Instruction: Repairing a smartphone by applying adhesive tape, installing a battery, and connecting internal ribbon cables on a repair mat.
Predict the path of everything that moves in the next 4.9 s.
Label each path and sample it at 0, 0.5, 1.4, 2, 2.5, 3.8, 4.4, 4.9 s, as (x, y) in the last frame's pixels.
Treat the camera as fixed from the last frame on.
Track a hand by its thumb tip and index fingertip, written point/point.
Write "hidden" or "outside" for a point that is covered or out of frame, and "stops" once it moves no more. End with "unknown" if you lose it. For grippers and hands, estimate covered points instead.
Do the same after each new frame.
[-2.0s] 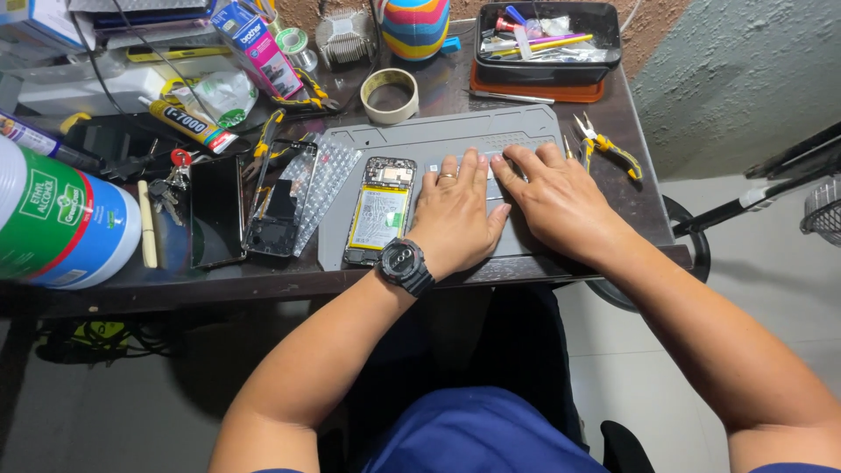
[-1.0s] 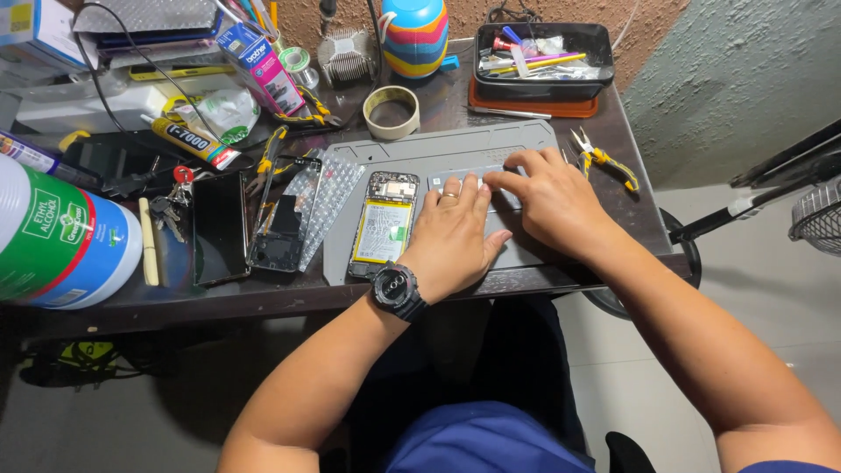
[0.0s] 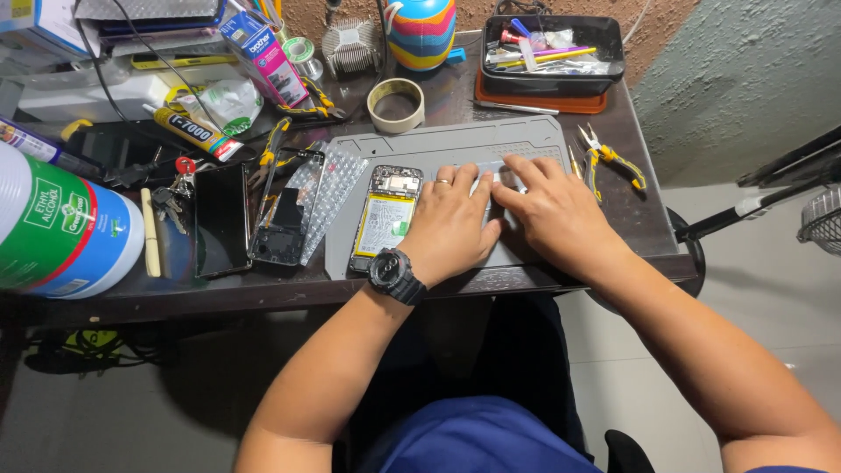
dark phone back cover: (493, 184) (493, 184) (493, 184) (493, 184) (493, 184) (485, 188) (476, 181) (420, 169)
black phone mid-frame: (286, 208) (286, 208) (286, 208) (286, 208) (286, 208) (286, 208) (286, 208) (297, 183)
left hand: (500, 226)/(485, 175) (514, 237)/(491, 186) (509, 222)/(481, 173) (499, 222)/(480, 178) (518, 230)/(485, 182) (400, 234)/(398, 222) (331, 220)/(319, 200) (314, 215)/(253, 166)
right hand: (516, 201)/(493, 192) (549, 185)/(511, 176) (548, 186)/(508, 167) (544, 188)/(512, 185) (533, 189)/(506, 187) (513, 211)/(494, 164) (516, 192)/(499, 175) (484, 134)/(467, 129)

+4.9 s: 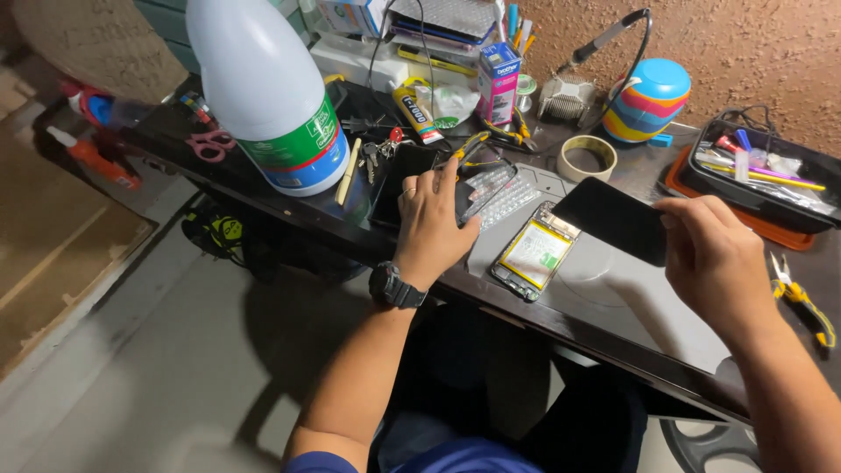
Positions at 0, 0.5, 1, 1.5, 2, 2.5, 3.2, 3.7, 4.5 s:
dark phone back cover: (612, 221) (664, 225) (727, 246) (746, 247) (658, 227) (654, 227) (651, 258) (700, 253) (674, 197)
black phone mid-frame: (481, 188) (565, 194) (621, 218) (632, 223) (625, 204) (651, 225) (656, 259) (703, 253) (676, 197)
left hand: (475, 219)/(455, 160) (536, 199)/(574, 169) (591, 224)/(626, 188) (604, 211)/(645, 195) (621, 226)/(649, 206) (623, 246)/(654, 234) (647, 252)/(687, 257) (689, 310)/(702, 289) (586, 158)/(645, 119)
right hand: (674, 219)/(660, 208) (698, 238)/(651, 220) (786, 252)/(699, 254) (794, 268)/(718, 249) (641, 254)/(671, 216) (642, 262)/(679, 221) (708, 257)/(709, 233) (742, 240)/(735, 229) (811, 200)/(758, 193)

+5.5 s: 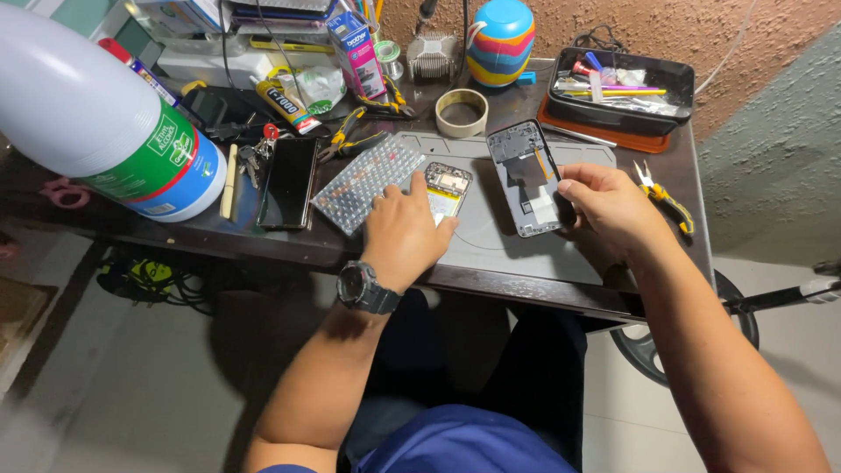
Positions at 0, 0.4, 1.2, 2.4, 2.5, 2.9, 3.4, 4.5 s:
opened smartphone body with yellow-edged battery: (443, 201) (448, 208) (487, 203) (489, 219) (491, 219) (495, 222) (495, 225) (497, 231)
dark phone back cover: (528, 179) (531, 185) (520, 160) stops
black phone mid-frame: (528, 179) (531, 185) (520, 160) stops
left hand: (454, 224)/(413, 176) (458, 216)/(425, 189) (483, 210)/(471, 187) (494, 201)/(493, 186) (496, 202)/(493, 187) (499, 207)/(500, 187) (501, 207)/(499, 190) (502, 224)/(498, 200)
right hand: (562, 188)/(551, 177) (556, 195)/(550, 184) (522, 194)/(519, 167) (514, 204)/(507, 182) (514, 206)/(509, 182) (510, 205)/(506, 185) (511, 204)/(504, 192) (523, 202)/(514, 192)

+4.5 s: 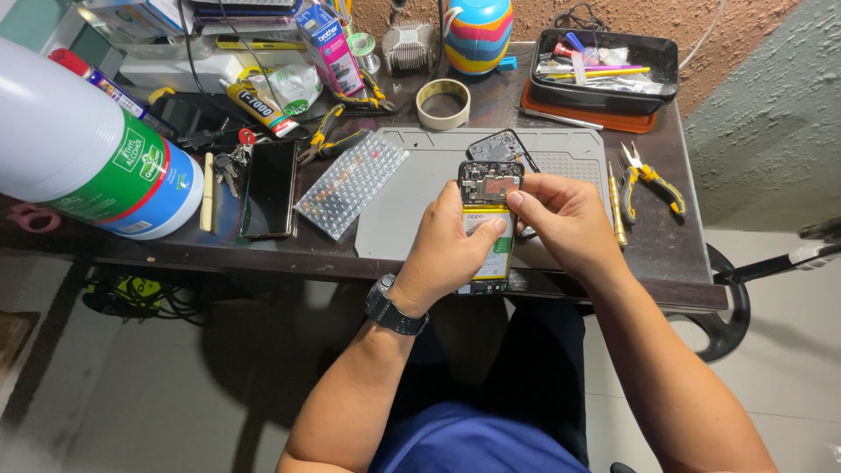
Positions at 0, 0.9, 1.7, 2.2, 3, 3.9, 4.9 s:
opened smartphone body with yellow-edged battery: (486, 227) (482, 230) (481, 231) (432, 197) (416, 224) (413, 225) (412, 232)
dark phone back cover: (503, 152) (503, 152) (503, 152) (503, 152) (499, 173) (507, 173) (511, 172)
black phone mid-frame: (503, 152) (503, 152) (503, 152) (503, 152) (499, 173) (507, 173) (511, 172)
left hand: (490, 217)/(485, 193) (497, 219)/(492, 196) (492, 221)/(488, 190) (443, 182)/(435, 163) (382, 191)/(408, 174) (382, 191)/(407, 174) (386, 200)/(413, 183)
right hand: (510, 193)/(501, 183) (516, 194)/(507, 180) (503, 203)/(505, 171) (550, 162)/(549, 143) (510, 209)/(516, 158) (512, 213)/(524, 161) (503, 216)/(540, 154)

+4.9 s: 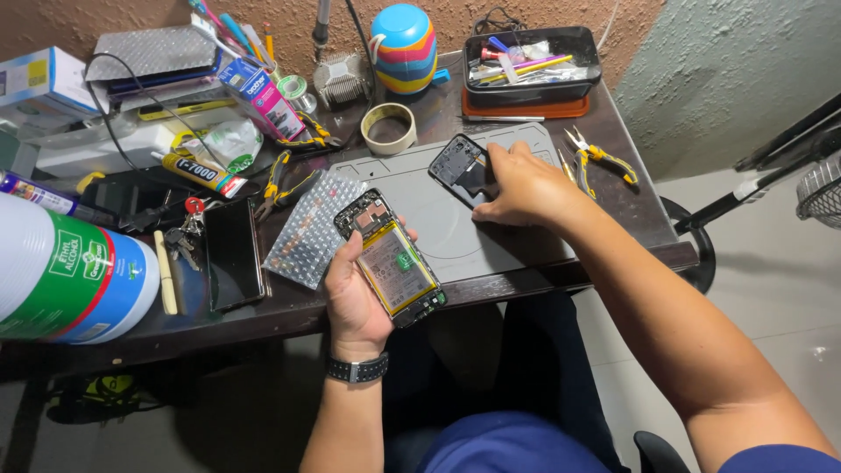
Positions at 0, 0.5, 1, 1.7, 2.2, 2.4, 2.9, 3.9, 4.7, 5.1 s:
opened smartphone body with yellow-edged battery: (390, 258) (402, 256) (434, 213) (437, 221) (444, 241) stops
dark phone back cover: (472, 177) (454, 183) (446, 155) (454, 175) (456, 181) (463, 178) (461, 187) (439, 204) (516, 235) (596, 270)
black phone mid-frame: (472, 177) (454, 183) (446, 155) (454, 175) (456, 181) (463, 178) (461, 187) (439, 204) (516, 235) (596, 270)
bubble wrap pouch: (152, 53) (152, 53) (152, 53) hidden hidden hidden hidden (156, 45) (408, 162) (443, 162)
left hand: (358, 234)/(380, 210) (391, 235)/(398, 216) (436, 218)/(381, 182) (427, 224)/(406, 188) (398, 161)/(389, 145) (400, 158)/(396, 145) (404, 164)/(407, 154) (153, 47)/(161, 64) (369, 147)/(381, 144) (440, 165)/(425, 152)
right hand: (475, 221)/(494, 153) (497, 149)/(477, 139) (496, 125)/(474, 113) (485, 145)/(463, 138) (468, 156)/(447, 140) (471, 153)/(444, 141) (464, 163)/(443, 148) (479, 168)/(453, 147) (544, 178)/(518, 158) (588, 193)/(563, 172)

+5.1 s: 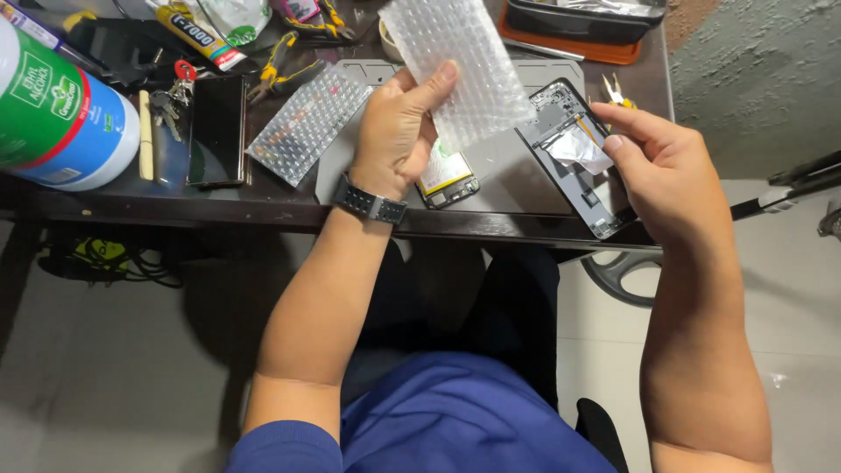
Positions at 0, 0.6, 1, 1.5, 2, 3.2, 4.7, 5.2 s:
dark phone back cover: (581, 159) (561, 150) (564, 150) (568, 136) (555, 171) (471, 124) hidden hidden
black phone mid-frame: (581, 159) (561, 150) (564, 150) (568, 136) (555, 171) (471, 124) hidden hidden
bubble wrap pouch: (456, 66) (432, 83) (441, 77) (442, 102) (471, 133) (455, 119) outside outside
left hand: (452, 71)/(441, 55) (434, 116)/(447, 61) (480, 143)/(460, 36) (449, 153)/(453, 68) (437, 171)/(482, 92) (440, 161)/(477, 84) outside (229, 21)/outside
right hand: (608, 139)/(589, 110) (596, 128)/(574, 99) (593, 125)/(570, 99) (606, 113)/(579, 82) (573, 137)/(537, 124) (512, 132)/(514, 104) (524, 175)/(524, 159) (511, 177)/(506, 172)

